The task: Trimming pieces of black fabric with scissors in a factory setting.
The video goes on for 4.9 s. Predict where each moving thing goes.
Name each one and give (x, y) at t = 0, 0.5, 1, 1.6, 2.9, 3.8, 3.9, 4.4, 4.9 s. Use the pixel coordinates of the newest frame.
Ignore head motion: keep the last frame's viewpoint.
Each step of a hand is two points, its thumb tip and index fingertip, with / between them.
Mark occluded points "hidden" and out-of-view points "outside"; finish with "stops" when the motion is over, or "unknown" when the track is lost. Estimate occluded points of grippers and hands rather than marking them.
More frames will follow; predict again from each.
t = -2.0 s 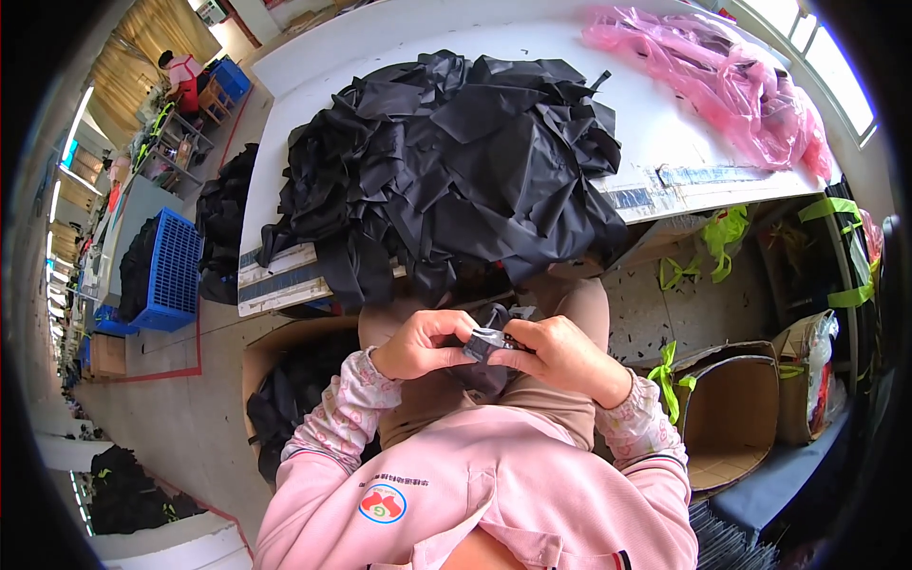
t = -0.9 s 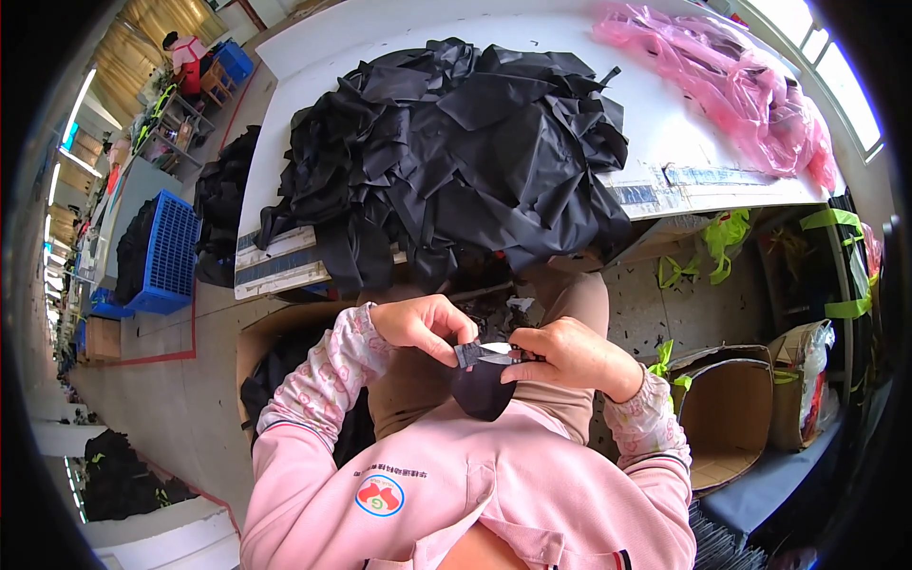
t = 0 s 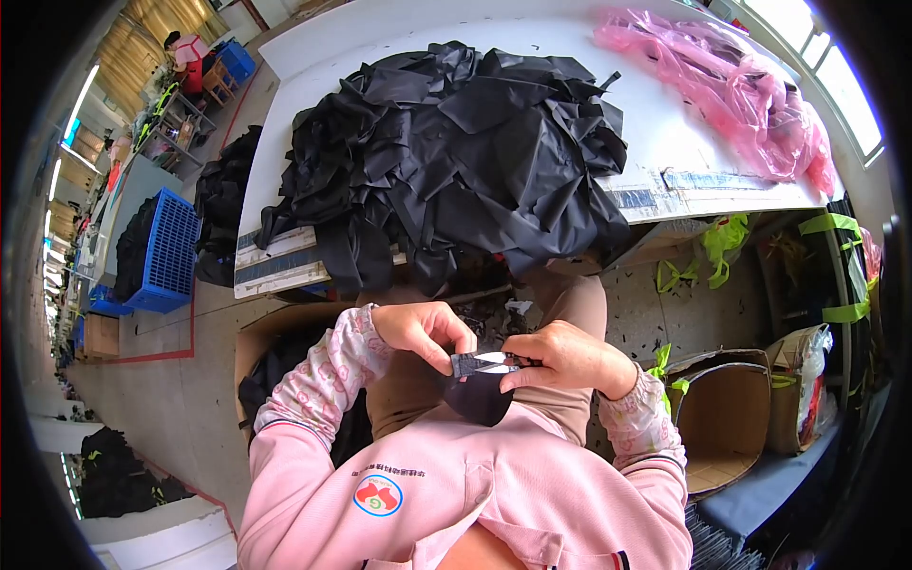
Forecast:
small metal thread scissors: (506, 362) (508, 360) (510, 357) (507, 361) (520, 335) (508, 334) (509, 333) (537, 310) (523, 307)
black fabric piece: (479, 390) hidden hidden (483, 393) (489, 353) (486, 345) (486, 345) (398, 343) hidden

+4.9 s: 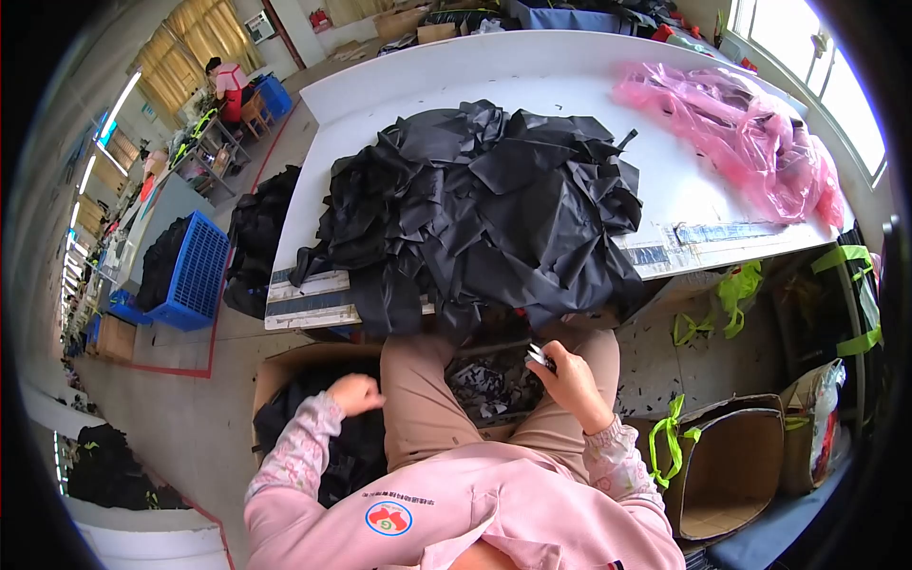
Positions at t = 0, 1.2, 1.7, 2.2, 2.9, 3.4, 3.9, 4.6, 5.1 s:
small metal thread scissors: (540, 358) (559, 277) (612, 407) (604, 369) (595, 333) (598, 343) (530, 364) (538, 362) (545, 343)
black fabric piece: hidden (546, 225) (528, 425) (524, 433) (506, 328) (516, 342) (515, 348) (510, 384) (506, 396)
left hand: (385, 406)/(374, 403) (491, 306)/(482, 275) (458, 427)/(476, 417) (520, 407)/(538, 397) (481, 336)/(486, 327) (476, 342)/(459, 296) (489, 360)/(494, 342) (493, 363)/(499, 351) (498, 385)/(506, 374)
right hand: (532, 368)/(545, 358) (535, 280)/(546, 275) (589, 443)/(606, 422) (591, 430)/(600, 413) (558, 339)/(568, 323) (575, 344)/(589, 324) (522, 364)/(519, 342) (511, 363)/(523, 357) (513, 361)/(517, 353)

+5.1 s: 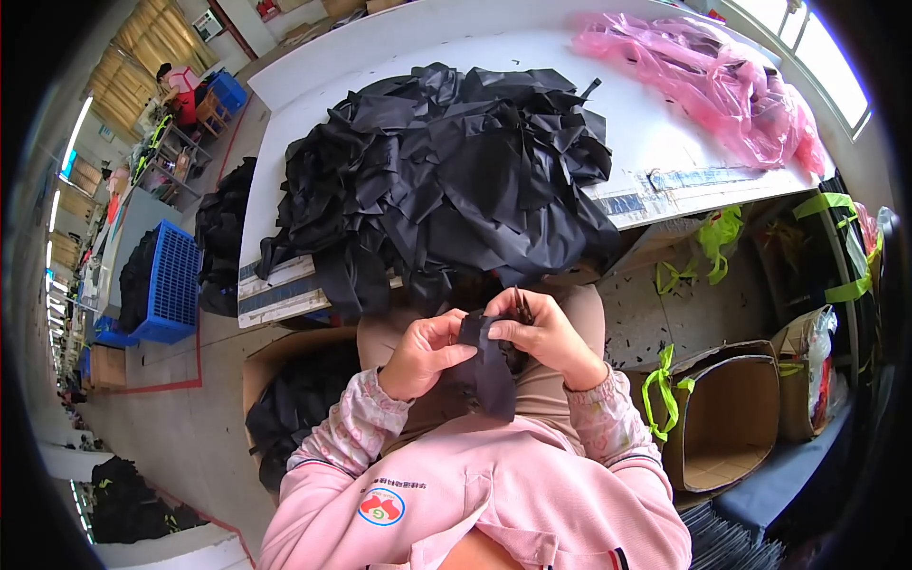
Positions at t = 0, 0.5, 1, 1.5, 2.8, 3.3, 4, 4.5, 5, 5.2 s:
small metal thread scissors: (520, 306) (511, 300) (485, 337) (489, 336) (501, 348) (514, 348) (504, 384) (500, 391) (513, 354) (509, 351)
black fabric piece: (484, 366) (475, 357) (470, 345) (471, 348) (481, 372) (479, 377) (481, 411) (480, 417) (480, 391) (485, 361)
left hand: (475, 355)/(481, 343) (460, 334)/(457, 327) (464, 334)/(461, 327) (470, 340)/(467, 330) (472, 372)/(479, 362) (472, 376)/(477, 368) (461, 402)/(463, 401) (460, 412)/(459, 408) (473, 377)/(480, 374) (478, 348)/(485, 342)
right hand: (488, 328)/(491, 320) (500, 322)/(513, 312) (471, 352)/(487, 353) (475, 349)/(496, 349) (495, 370)/(518, 353) (506, 367)/(531, 356) (504, 410)/(516, 383) (501, 414)/(511, 391) (508, 382)/(524, 365) (497, 371)/(519, 349)

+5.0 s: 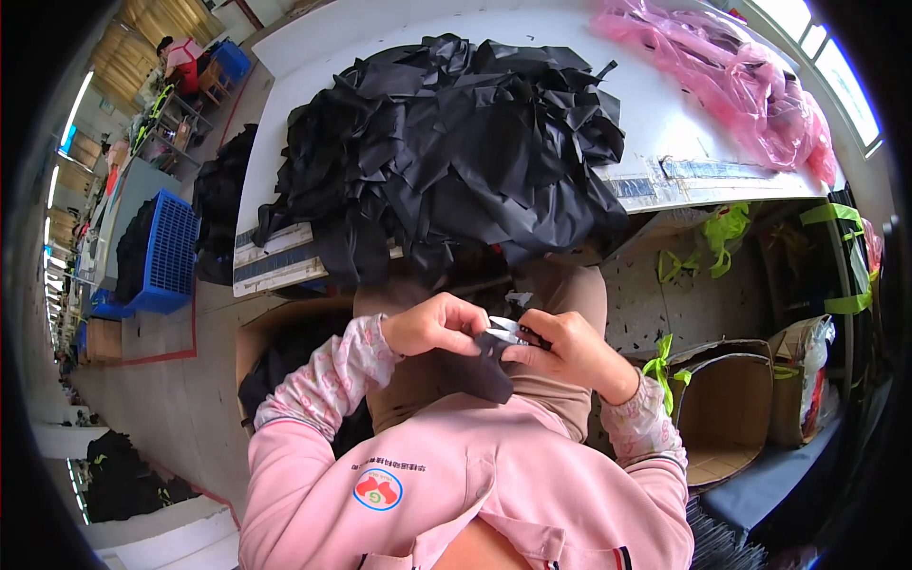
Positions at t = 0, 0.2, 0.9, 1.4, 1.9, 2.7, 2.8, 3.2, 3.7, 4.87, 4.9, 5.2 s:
small metal thread scissors: (516, 333) (512, 330) (508, 322) (517, 312) (564, 221) (446, 369) (488, 342) (544, 243) (507, 272) (466, 283) (464, 283) (454, 292)
black fabric piece: (479, 370) (486, 339) (488, 346) (454, 346) hidden hidden hidden hidden hidden hidden hidden hidden
black fabric piece: hidden hidden hidden hidden (501, 217) (479, 253) (476, 265) (443, 299) (407, 292) (390, 309) (389, 310) (375, 317)
left hand: (473, 356)/(480, 353) (480, 325)/(487, 320) (482, 330)/(487, 324) (450, 329)/(447, 320) (329, 442)/(324, 434) (432, 237)/(460, 230) (444, 248)/(460, 232) (416, 274)/(429, 256) (379, 274)/(389, 258) (372, 276)/(385, 254) (370, 278)/(384, 255) (350, 286)/(363, 261)
right hand: (509, 363)/(526, 346) (498, 350)/(522, 328) (495, 346)/(522, 331) (512, 330)/(535, 317) (557, 217)/(569, 222) (445, 384)/(434, 370) (473, 344)/(468, 330) (536, 240)/(543, 230) (489, 272)/(496, 264) (451, 297)/(458, 276) (448, 295)/(452, 279) (434, 306)/(437, 295)

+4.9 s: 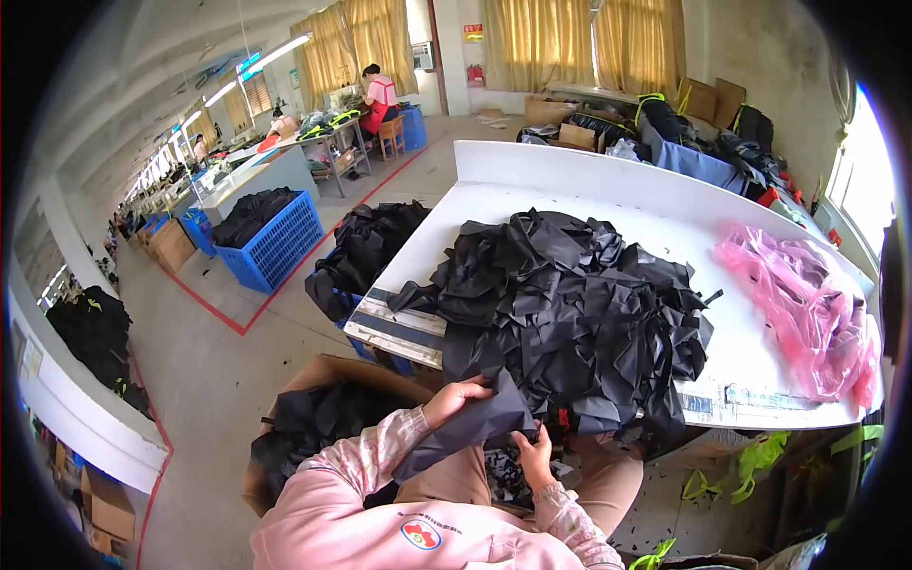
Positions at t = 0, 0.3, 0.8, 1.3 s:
small metal thread scissors: (536, 432) (528, 435) (511, 448) (537, 445)
black fabric piece: (473, 422) (463, 421) (457, 418) (442, 405)
left hand: (485, 391)/(501, 380) (469, 388)/(486, 375) (456, 385)/(472, 372) (439, 371)/(456, 367)
right hand: (519, 435)/(528, 424) (507, 437)/(513, 430) (493, 450)/(496, 451) (515, 450)/(520, 441)

